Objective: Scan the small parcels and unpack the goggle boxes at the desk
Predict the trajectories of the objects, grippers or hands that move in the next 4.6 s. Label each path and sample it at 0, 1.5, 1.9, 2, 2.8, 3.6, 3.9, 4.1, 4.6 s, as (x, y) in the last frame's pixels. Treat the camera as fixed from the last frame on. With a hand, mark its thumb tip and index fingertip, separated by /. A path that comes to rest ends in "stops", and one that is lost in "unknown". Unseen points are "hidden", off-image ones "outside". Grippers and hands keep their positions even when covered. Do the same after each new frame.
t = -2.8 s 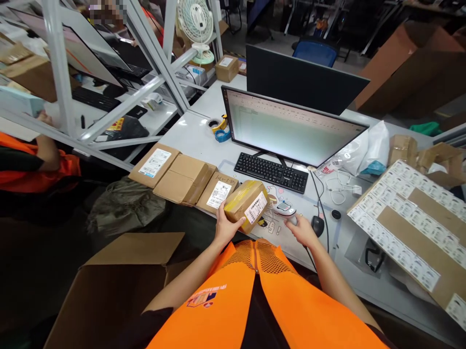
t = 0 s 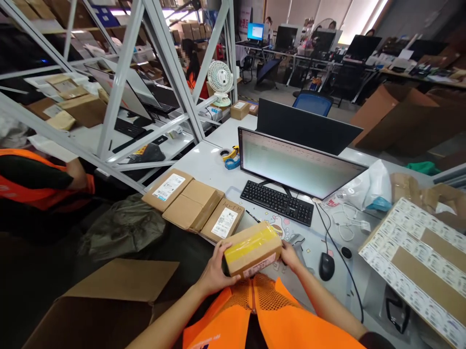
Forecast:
cardboard parcel with yellow tape: (252, 249) (267, 249) (267, 245) (268, 248) (267, 258) (262, 250) (261, 255) (264, 257) (266, 257)
yellow and black utility knife: hidden (296, 269) (302, 300) (301, 301) (289, 284) (268, 259) (317, 302) (311, 288) (271, 231)
left hand: (237, 275)/(230, 245) (252, 259)/(260, 231) (264, 263)/(256, 257) (263, 266)/(262, 254) (257, 272)/(267, 240) (248, 252)/(244, 229) (247, 251)/(246, 230) (252, 250)/(259, 232) (260, 248)/(266, 243)
right hand: (274, 245)/(273, 242) (287, 266)/(289, 281) (297, 271)/(297, 291) (296, 271)/(297, 291) (283, 269)/(286, 281) (249, 247)/(251, 246) (289, 275)/(291, 276) (308, 284)/(312, 289) (274, 229)/(276, 227)

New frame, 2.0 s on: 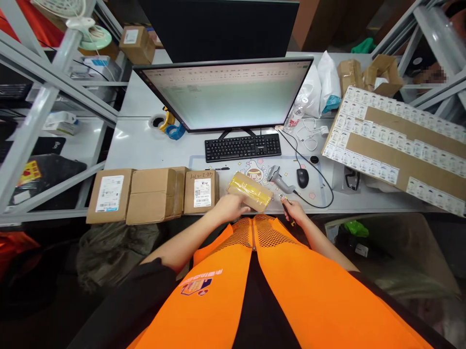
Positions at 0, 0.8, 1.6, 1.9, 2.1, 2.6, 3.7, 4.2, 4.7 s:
yellow and black utility knife: (288, 212) (276, 206) (254, 199) (301, 205) (294, 199) (248, 176) hidden hidden hidden
left hand: (251, 207)/(248, 198) (250, 213)/(247, 185) (236, 204)/(224, 188) (235, 204)/(226, 188) (238, 200)/(237, 183) (244, 195)/(248, 188) (241, 172)/(240, 175) (238, 205)/(246, 208) (216, 192)/(218, 189)
right hand: (279, 194)/(284, 207) (269, 199)/(274, 206) (234, 200)/(236, 198) (275, 200)/(277, 200) (291, 198)/(295, 199) (250, 173)/(251, 170) (262, 213)/(260, 213) (267, 197)/(256, 198) (272, 187)/(271, 185)

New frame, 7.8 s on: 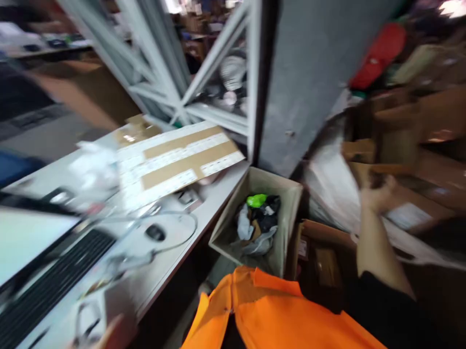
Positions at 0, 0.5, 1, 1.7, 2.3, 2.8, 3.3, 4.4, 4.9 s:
gray barcode scanner: (125, 264) (125, 264) (115, 274) (113, 269) (100, 288) (100, 288) (100, 288) (100, 288) (125, 264)
yellow and black utility knife: (95, 287) (95, 287) (95, 287) (95, 287) (95, 287) (95, 287) (92, 304) (81, 310) (84, 306)
white and pink goggle box: hidden (73, 336) (91, 337) (79, 348) outside outside hidden hidden hidden

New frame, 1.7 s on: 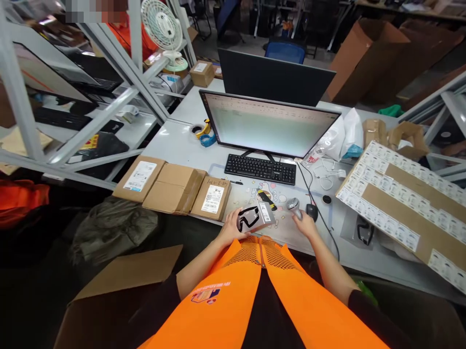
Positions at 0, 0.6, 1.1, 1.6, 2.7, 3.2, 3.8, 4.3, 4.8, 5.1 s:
gray barcode scanner: (294, 207) (285, 209) (285, 209) (285, 209) (285, 209) (291, 207) (289, 209) (298, 203) (250, 218) (260, 208)
white and pink goggle box: (254, 217) (228, 227) (229, 230) (97, 187) (122, 174) stops
cardboard parcel with white and blue label: (139, 178) (139, 178) (139, 178) (139, 178) (154, 184) (148, 179) (133, 170) (254, 219) (250, 223) (250, 225)
left hand: (249, 234)/(242, 209) (224, 234)/(223, 219) (224, 237)/(218, 218) (112, 201)/(65, 191) (157, 185)/(133, 173) (157, 184)/(130, 170) (140, 172)/(108, 155) (251, 238)/(255, 208) (232, 233)/(233, 208) (234, 241)/(238, 211)
right hand: (293, 215)/(296, 213) (282, 190)/(288, 183) (269, 187)/(270, 181) (265, 214)/(262, 210) (264, 205)/(270, 202) (292, 215)/(298, 210) (288, 219)/(297, 211) (296, 212)/(299, 211) (261, 233)/(262, 228) (268, 222)/(270, 217)

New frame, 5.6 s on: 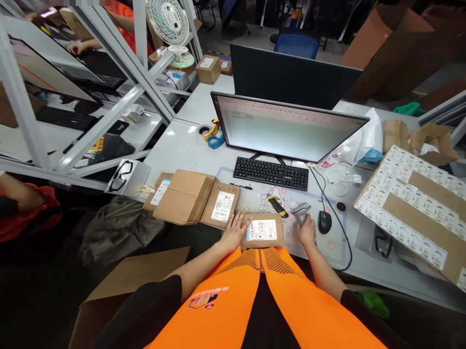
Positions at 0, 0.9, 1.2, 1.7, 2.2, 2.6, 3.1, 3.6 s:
gray barcode scanner: (301, 212) (309, 216) stops
yellow and black utility knife: (277, 206) (277, 206) (275, 202) (282, 202) (296, 229) (295, 222) (291, 236) (304, 202)
cardboard parcel with white and blue label: (261, 231) (261, 231) (261, 230) (262, 229) (265, 216) (269, 217) (270, 210) (277, 226)
left hand: (242, 241)/(251, 219) (244, 250)/(251, 219) (244, 249)/(251, 219) (247, 248)/(252, 217) (256, 209)/(260, 202) (262, 211)/(264, 204) (258, 207)/(254, 202) (274, 220)/(275, 216)
right hand: (299, 223)/(307, 215) (284, 190)/(288, 181) (276, 200)/(279, 192) (281, 209)/(283, 204) (288, 218)/(286, 216) (288, 222)/(288, 215) (285, 230)/(285, 233) (293, 197)/(295, 193)

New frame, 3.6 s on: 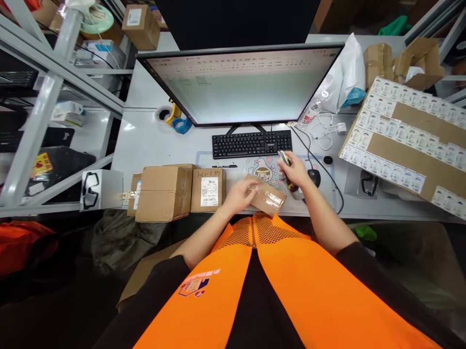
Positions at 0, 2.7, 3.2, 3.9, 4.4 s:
yellow and black utility knife: (287, 167) (286, 196) stops
left hand: (260, 193)/(261, 188) (256, 190)/(255, 188) (258, 194)/(259, 187) (254, 178)/(255, 175) (252, 185)/(260, 182)
right hand: (275, 165)/(277, 160) (278, 189)/(279, 183) (266, 213)/(258, 202) (265, 210)/(258, 203) (270, 219)/(263, 214)

